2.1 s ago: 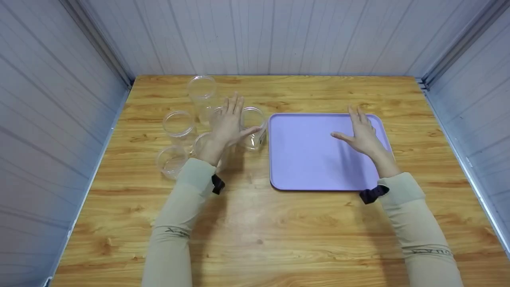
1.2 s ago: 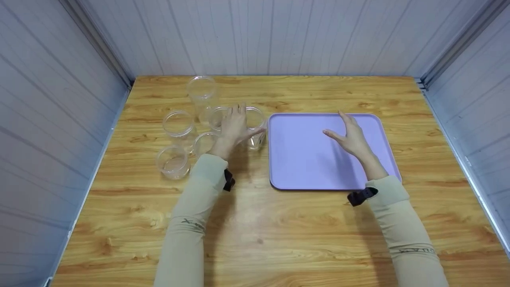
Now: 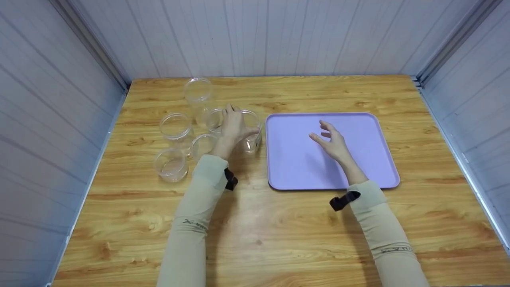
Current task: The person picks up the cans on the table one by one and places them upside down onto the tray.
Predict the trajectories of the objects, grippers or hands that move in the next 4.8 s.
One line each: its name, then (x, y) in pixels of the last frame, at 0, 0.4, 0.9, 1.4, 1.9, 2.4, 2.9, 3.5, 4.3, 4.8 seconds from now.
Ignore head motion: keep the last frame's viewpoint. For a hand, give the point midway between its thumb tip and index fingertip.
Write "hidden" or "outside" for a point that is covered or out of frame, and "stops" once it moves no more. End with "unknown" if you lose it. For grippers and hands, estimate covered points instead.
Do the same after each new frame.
clear square jar with label: (249, 132) (253, 128) (260, 124) (267, 126) (277, 131) (282, 134) (286, 136) (287, 138) (295, 138) (308, 131)
left hand: (246, 119) (247, 118) (251, 116) (252, 118) (258, 124) (260, 128) (263, 130) (263, 131) (257, 136) (240, 134)
right hand: (312, 126) (309, 128) (307, 128) (302, 129) (300, 130) (302, 131) (302, 131) (302, 132) (308, 127) (314, 120)

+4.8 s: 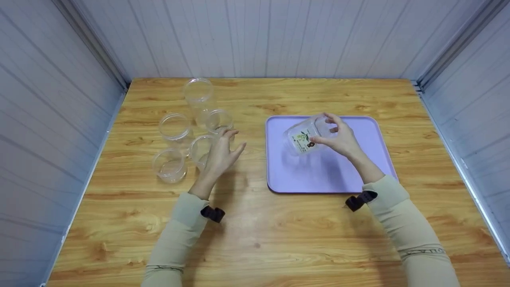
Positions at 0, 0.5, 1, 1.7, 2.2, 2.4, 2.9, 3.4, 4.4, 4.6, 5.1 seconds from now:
clear square jar with label: (308, 135) (325, 131) (340, 130) (354, 127) (361, 124) (363, 124) (365, 125) (365, 124) (366, 124) stops
frosted round plastic jar: (206, 155) (206, 155) (206, 155) (209, 155) (209, 156) (208, 156) (209, 156) (211, 156) (224, 154) (229, 152) (241, 145)
left hand: (239, 136) (230, 136) (222, 140) (216, 145) (213, 145) (213, 145) (212, 144) (213, 145) (224, 143) (227, 141) (236, 137)
right hand: (315, 124) (328, 118) (344, 115) (358, 112) (366, 108) (368, 108) (369, 108) (367, 107) (362, 103) (360, 103) (347, 106)

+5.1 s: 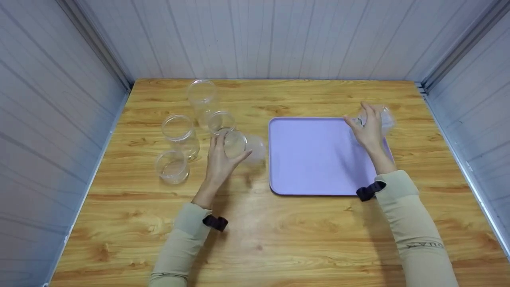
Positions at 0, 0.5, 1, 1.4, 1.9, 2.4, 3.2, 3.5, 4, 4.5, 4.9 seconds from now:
frosted round plastic jar: (243, 147) (253, 145) (264, 145) (273, 146) (283, 149) (288, 150) (289, 153) (290, 153) (303, 146) (315, 137) (322, 133)
left hand: (238, 138) (242, 136) (251, 135) (258, 136) (264, 139) (266, 141) (268, 143) (263, 142) (248, 139) (233, 130) (224, 126)
right hand: (350, 108) (336, 116) (323, 123) (313, 129) (305, 137) (301, 143) (300, 144) (302, 144) (313, 137) (320, 127) (324, 122)

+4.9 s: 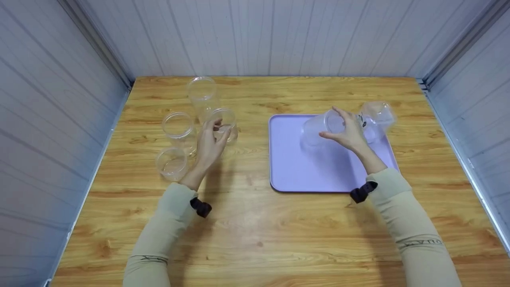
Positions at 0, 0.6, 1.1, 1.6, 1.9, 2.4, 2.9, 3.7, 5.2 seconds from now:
tall clear round jar: (182, 134) (182, 134) (182, 134) (182, 134) (182, 135) (182, 134) (183, 134) (186, 130) (206, 128)
left hand: (224, 123) (209, 113) (193, 108) (186, 111) (185, 112) (183, 115) (183, 116) (184, 110) (198, 114)
right hand: (324, 118) (320, 114) (322, 113) (322, 112) (320, 111) (318, 111) (318, 111) (322, 111) (314, 112)

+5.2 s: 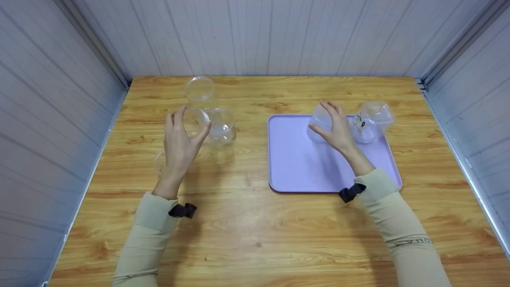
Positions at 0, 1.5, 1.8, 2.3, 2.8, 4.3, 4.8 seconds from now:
tall clear round jar: (204, 128) (255, 138) (262, 139) (270, 141) (276, 141) (284, 130) (286, 122)
left hand: (196, 114) (232, 126) (236, 127) (242, 130) (248, 131) (234, 128) (217, 125)
right hand: (313, 112) (295, 129) (291, 132) (290, 133) (289, 132) (291, 117) (290, 109)

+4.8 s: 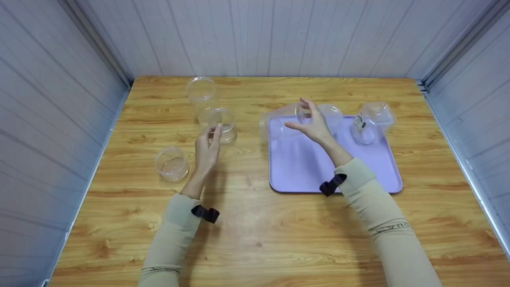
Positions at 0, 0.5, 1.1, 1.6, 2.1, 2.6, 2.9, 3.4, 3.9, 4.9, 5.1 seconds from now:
short clear round jar: (172, 164) (172, 164) (172, 164) (172, 164) (172, 164) (174, 162) (173, 163) (174, 162) (187, 159) (213, 153) (220, 151)
left hand: (218, 125) (201, 126) (190, 129) (183, 132) (179, 138) (175, 145) (174, 148) (175, 145) (189, 144) (213, 139) (219, 136)
right hand: (290, 109) (289, 107) (286, 107) (283, 105) (281, 106) (279, 107) (279, 107) (279, 107) (280, 104) (285, 114) (287, 118)

